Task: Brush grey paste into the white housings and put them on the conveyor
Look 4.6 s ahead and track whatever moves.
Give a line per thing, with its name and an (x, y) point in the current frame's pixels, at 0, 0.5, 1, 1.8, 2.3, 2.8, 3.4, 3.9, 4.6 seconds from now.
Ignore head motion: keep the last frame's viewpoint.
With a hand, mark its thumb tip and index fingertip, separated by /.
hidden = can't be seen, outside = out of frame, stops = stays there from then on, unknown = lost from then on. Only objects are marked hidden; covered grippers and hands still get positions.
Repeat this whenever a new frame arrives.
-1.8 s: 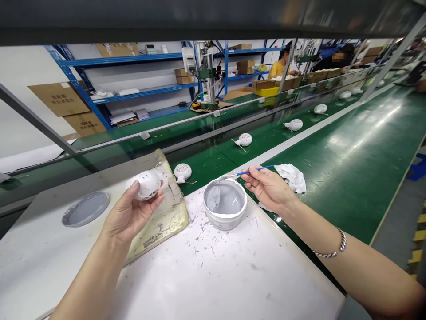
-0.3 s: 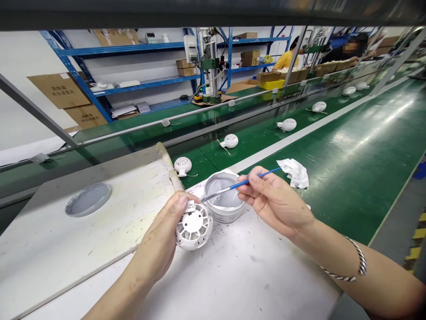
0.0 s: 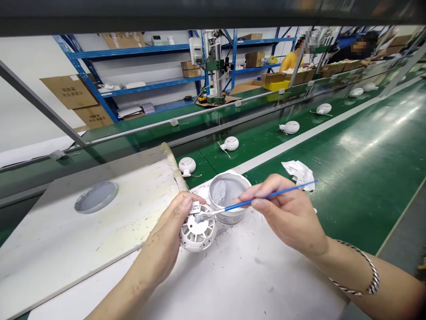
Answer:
blue-handled brush: (256, 200) (302, 243) (286, 188) (270, 259) (287, 240) (292, 176) (261, 182) (257, 168) (258, 167)
round white housing: (198, 228) (195, 226) (207, 253) (218, 244) (145, 203) hidden hidden hidden hidden
round white housing: (187, 165) (187, 165) (187, 165) (187, 165) (187, 165) (187, 165) (168, 168) (139, 172) (154, 188)
left hand: (194, 194)/(206, 206) (193, 194)/(205, 206) (200, 204)/(222, 225) (231, 250)/(223, 217) (157, 205)/(149, 191) (117, 177)/(100, 174) unknown
right hand: (251, 200)/(259, 198) (266, 242)/(263, 252) (279, 191)/(279, 189) (270, 262)/(235, 251) (262, 214)/(242, 214) (264, 175)/(258, 170) (250, 185)/(243, 186) (255, 164)/(256, 167) (255, 162)/(257, 166)

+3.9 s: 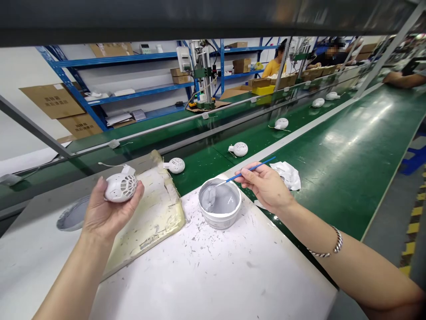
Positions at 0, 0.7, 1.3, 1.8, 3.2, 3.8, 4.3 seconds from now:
blue-handled brush: (244, 173) (244, 171) (240, 176) (234, 203) (257, 181) (245, 183) (242, 173)
round white housing: (121, 187) (130, 205) (172, 230) (179, 236) hidden hidden hidden
round white housing: (176, 165) (176, 165) (176, 165) (176, 165) (176, 165) (185, 181) (147, 181)
left hand: (109, 174)/(123, 173) (159, 204)/(138, 181) (172, 206)/(180, 206) (179, 212)/(186, 209) unknown
right hand: (240, 169)/(242, 171) (241, 167)/(244, 170) (244, 168)/(248, 175) (232, 200)/(238, 201) (242, 185)/(241, 185) (236, 187)/(238, 186) (245, 164)/(247, 171)

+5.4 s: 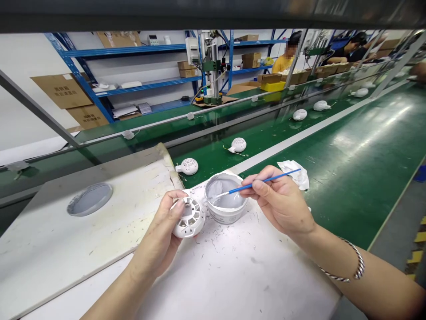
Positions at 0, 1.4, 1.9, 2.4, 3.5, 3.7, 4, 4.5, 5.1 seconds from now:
blue-handled brush: (256, 183) (286, 169) (267, 172) (259, 181) (252, 168) (250, 169) (252, 167) (254, 165) (248, 186)
round white housing: (188, 218) (118, 203) hidden hidden hidden hidden hidden hidden hidden
round white housing: (189, 166) (189, 166) (189, 166) (189, 166) (150, 169) (154, 187) (158, 197) (144, 205) (182, 237)
left hand: (185, 198)/(186, 199) (129, 196)/(106, 190) unknown
right hand: (253, 181)/(257, 182) (266, 169)/(274, 169) (252, 175)/(255, 176) (247, 183)/(244, 184) (250, 166)/(254, 166) (249, 167)/(252, 167) (250, 164)/(254, 165) (256, 160)/(259, 163) (252, 180)/(256, 184)

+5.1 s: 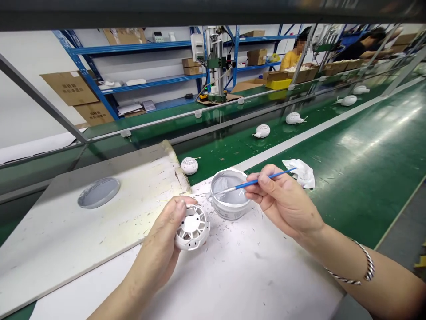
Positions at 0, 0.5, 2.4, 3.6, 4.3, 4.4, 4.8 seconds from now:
blue-handled brush: (256, 181) (257, 205) (275, 176) (258, 165) (261, 162) (261, 162) (250, 186)
round white housing: (189, 165) (189, 165) (189, 165) (171, 181) (185, 208) (184, 211) (198, 221)
left hand: (188, 200)/(196, 206) (199, 217)/(195, 205) (143, 164)/(136, 160) (172, 182)/(162, 168) (179, 187)/(186, 191) (178, 185)/(188, 194) (193, 193)/(202, 200)
right hand: (260, 175)/(263, 179) (244, 208)/(252, 207) (256, 179)/(257, 178) (260, 158)/(260, 164) (261, 158)/(264, 161) (262, 157)/(265, 161) (251, 180)/(256, 182)

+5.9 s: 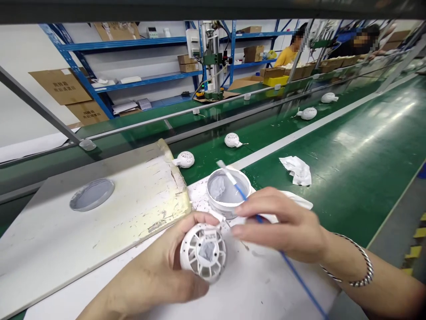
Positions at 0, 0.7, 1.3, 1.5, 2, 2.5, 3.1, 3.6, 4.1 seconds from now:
blue-handled brush: (272, 236) (275, 250) (264, 255) (260, 258) (260, 231) (274, 167) (257, 172) (255, 165) (254, 163)
round white housing: (203, 253) (218, 262) (212, 243) (210, 241) (135, 205) hidden hidden hidden hidden
round white housing: (185, 159) (185, 159) (185, 159) (185, 159) (185, 159) (185, 159) (193, 157) (164, 168) (173, 183)
left hand: (209, 291)/(218, 227) (234, 294)/(226, 232) (230, 251)/(210, 218) (218, 244)/(209, 219) (156, 214)/(145, 199) unknown
right hand: (250, 233)/(236, 234) (245, 254)/(227, 259) (256, 255)/(227, 241) (258, 267)/(226, 248) (255, 216)/(234, 215) (257, 169)/(249, 167) (248, 175)/(242, 177) (251, 164)/(250, 166) (255, 156)/(256, 160)

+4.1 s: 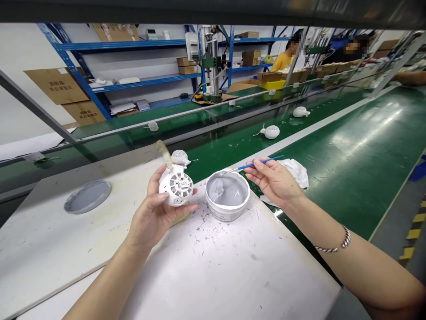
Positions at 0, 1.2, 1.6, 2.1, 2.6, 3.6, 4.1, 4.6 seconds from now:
blue-handled brush: (253, 165) (250, 179) (256, 209) (287, 194) (306, 213) (306, 214) (297, 190) (260, 174)
round white housing: hidden (193, 233) (187, 237) (187, 227) (193, 233) (192, 245) hidden hidden
left hand: (172, 191)/(165, 165) (188, 199)/(195, 204) (186, 204)/(193, 208) (194, 217)/(192, 203) (203, 238)/(198, 214) (192, 235)/(191, 220) unknown
right hand: (254, 159)/(255, 163) (254, 171)/(256, 179) (244, 211)/(248, 211) (265, 200)/(269, 198) (265, 208)/(278, 204) (264, 208)/(277, 204) (264, 190)/(269, 185) (248, 176)/(244, 176)

